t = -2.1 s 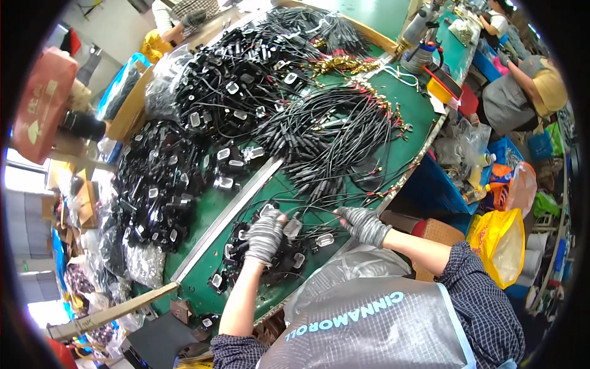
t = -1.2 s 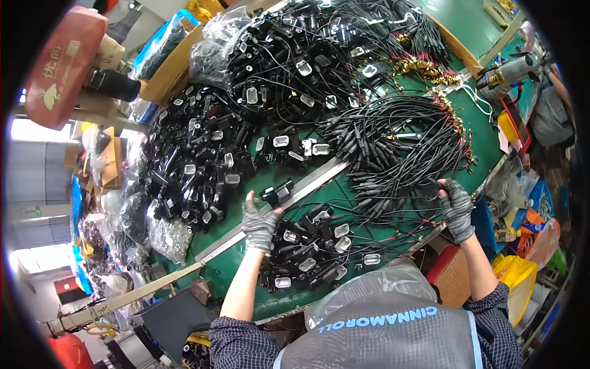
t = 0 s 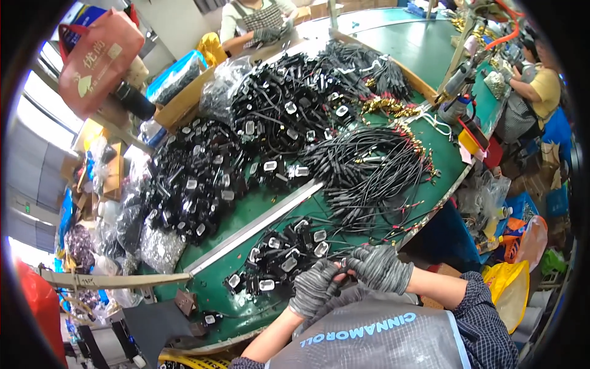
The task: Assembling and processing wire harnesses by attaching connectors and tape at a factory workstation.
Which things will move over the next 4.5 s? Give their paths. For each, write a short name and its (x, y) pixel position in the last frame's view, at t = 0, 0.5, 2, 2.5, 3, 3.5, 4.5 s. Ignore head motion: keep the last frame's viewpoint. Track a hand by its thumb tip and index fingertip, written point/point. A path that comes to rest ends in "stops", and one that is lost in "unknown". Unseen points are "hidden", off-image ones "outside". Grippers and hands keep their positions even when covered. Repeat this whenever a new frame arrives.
black brake master cylinder: (339, 269) (340, 270) (358, 256) (351, 225) hidden hidden hidden
black brake master cylinder: (299, 172) (299, 172) (299, 172) (299, 172) (299, 172) (295, 184) (341, 221)
black hose with brass fitting: (387, 242) (391, 242) (393, 233) (383, 229) hidden hidden hidden
black hose with brass fitting: hidden hidden hidden hidden (342, 142) (410, 121) (399, 192)
left hand: (341, 275)/(337, 265) (342, 276)/(338, 265) (352, 264)/(350, 258) (354, 233)/(349, 229) (311, 189)/(306, 185) (294, 186)/(290, 174) (329, 231)/(330, 206)
right hand: (349, 273)/(349, 261) (348, 273)/(350, 264) (363, 261)/(365, 254) (399, 234)/(400, 227) (336, 153)/(338, 146) (419, 117)/(417, 110) (366, 216)/(367, 207)

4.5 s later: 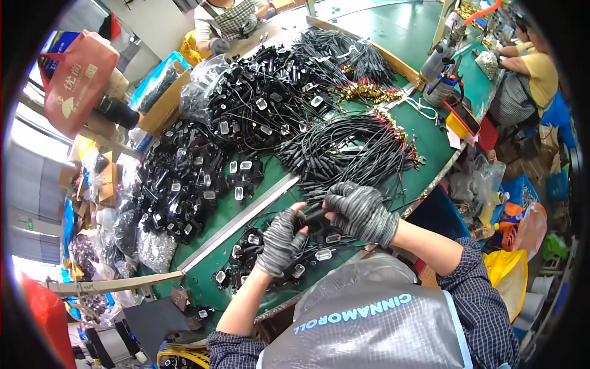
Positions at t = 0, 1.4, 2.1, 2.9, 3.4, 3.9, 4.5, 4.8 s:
black brake master cylinder: (312, 220) hidden hidden hidden hidden hidden (361, 273) (339, 278)
black hose with brass fitting: (369, 189) (409, 223) (417, 221) (417, 223) (427, 228) (412, 217) (406, 229) (379, 232)
left hand: (302, 229)/(300, 205) (331, 264)/(333, 258) (360, 251)/(364, 246) (361, 250)/(365, 245) (369, 256)/(375, 252) (392, 263)/(396, 260) (359, 276)/(358, 270) (340, 278)/(339, 271)
right hand: (333, 215)/(333, 206) (338, 260)/(344, 257) (379, 247)/(385, 252) (369, 250)/(374, 251) (377, 255)/(385, 259) (368, 244)/(377, 246) (367, 282)/(370, 275) (343, 273)/(345, 267)

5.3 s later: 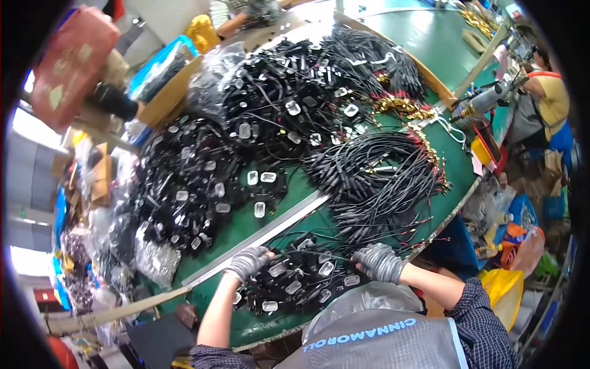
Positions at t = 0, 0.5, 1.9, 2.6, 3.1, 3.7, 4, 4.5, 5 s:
black brake master cylinder: (262, 208) (266, 195) hidden hidden hidden (403, 268) (373, 273) hidden hidden
black brake master cylinder: (269, 178) (269, 178) (269, 178) (269, 178) (269, 178) (269, 178) (269, 178) (269, 178) (286, 172)
black hose with brass fitting: hidden (346, 174) hidden hidden hidden (400, 242) (390, 239) hidden hidden
left hand: (268, 250)/(265, 247) (271, 203)/(268, 192) (393, 280)/(381, 281) (405, 257)/(397, 254) (404, 248)/(400, 244) (404, 263)/(398, 255) (360, 260)/(357, 261) (275, 200)/(267, 198) (294, 173)/(280, 177)
right hand: (358, 260)/(359, 255) (355, 176)/(351, 169) (332, 324)/(324, 328) (372, 263)/(366, 265) (383, 239)/(377, 238) (404, 257)/(403, 251) (402, 246)/(397, 240) (416, 266)/(403, 259) (395, 296)/(380, 288)

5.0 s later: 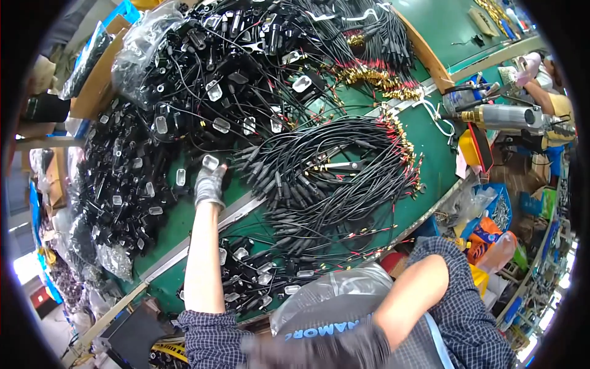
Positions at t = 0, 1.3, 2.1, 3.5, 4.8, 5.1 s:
black brake master cylinder: (212, 166) (250, 211) (334, 294) (334, 292) (352, 289) (351, 295)
black hose with brass fitting: hidden (343, 208) (369, 253) (362, 254) (386, 258) (390, 262)
left hand: (221, 166)/(210, 167) (249, 225)/(240, 214) (332, 290)/(326, 279) (343, 285)/(333, 276) (359, 296)/(348, 270) (360, 301)/(350, 274)
right hand: (300, 361)/(283, 353) (345, 211)/(348, 200) (355, 284)/(355, 278) (346, 283)/(348, 274) (366, 283)/(368, 273) (365, 289)/(369, 279)

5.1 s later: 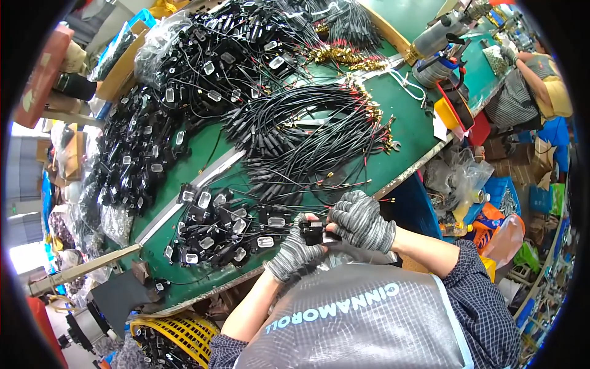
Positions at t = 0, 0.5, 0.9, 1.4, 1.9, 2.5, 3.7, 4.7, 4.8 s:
black brake master cylinder: (313, 232) (310, 232) (315, 230) (314, 237) (311, 237) (312, 230) (277, 230) stops
black hose with brass fitting: (355, 199) (344, 198) (347, 197) (367, 216) (362, 216) (363, 212) (310, 221) (315, 226) (317, 218)
silver open-end wrench: (390, 146) (390, 146) (390, 146) (388, 150) (392, 156) (384, 160) (299, 210) (268, 165) (273, 159)
left hand: (328, 249)/(319, 220) (325, 250)/(311, 221) (330, 248)/(320, 221) (329, 252)/(318, 225) (324, 251)/(322, 229) (326, 248)/(320, 223) (292, 235)/(275, 222) (278, 232)/(267, 221) (280, 233)/(269, 222)
right hand: (330, 229)/(334, 218) (326, 234)/(328, 221) (328, 231)/(333, 219) (392, 151)/(397, 141) (406, 161)/(408, 154) (402, 166)/(401, 158) (268, 197)/(286, 217) (259, 186)/(282, 204) (263, 161)/(281, 196)

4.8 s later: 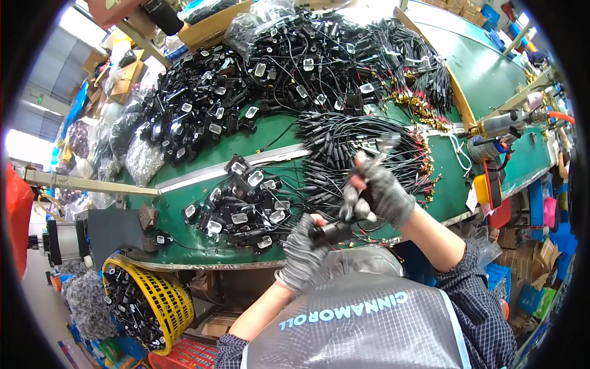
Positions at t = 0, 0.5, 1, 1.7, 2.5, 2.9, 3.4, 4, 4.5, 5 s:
black brake master cylinder: (326, 233) (323, 227) (319, 226) (323, 226) (339, 215) (355, 194) (339, 190) (351, 92) (344, 100) (344, 100)
black hose with brass fitting: (364, 234) (364, 232) (359, 236) (366, 228) hidden hidden hidden (320, 128) hidden hidden
silver open-end wrench: (369, 170) (391, 185) (374, 216) (362, 156) (325, 218) (298, 224) (276, 229) (260, 233) (241, 200) (239, 206)
left hand: (324, 236)/(323, 222) (327, 239)/(319, 215) (328, 235)/(320, 217) (322, 233)/(316, 215) (341, 231)/(321, 202) (336, 222)/(320, 207) (315, 228)/(307, 218) (290, 232)/(281, 219) (279, 219)/(271, 212) (263, 214)/(261, 212)
right hand: (356, 168)/(355, 202) (369, 170)/(359, 196) (347, 196)/(340, 211) (347, 154)/(348, 185) (325, 217)/(332, 212) (327, 201)/(344, 198) (308, 147)/(308, 163) (339, 81)/(337, 81) (270, 184)/(267, 181) (266, 178)/(265, 176)

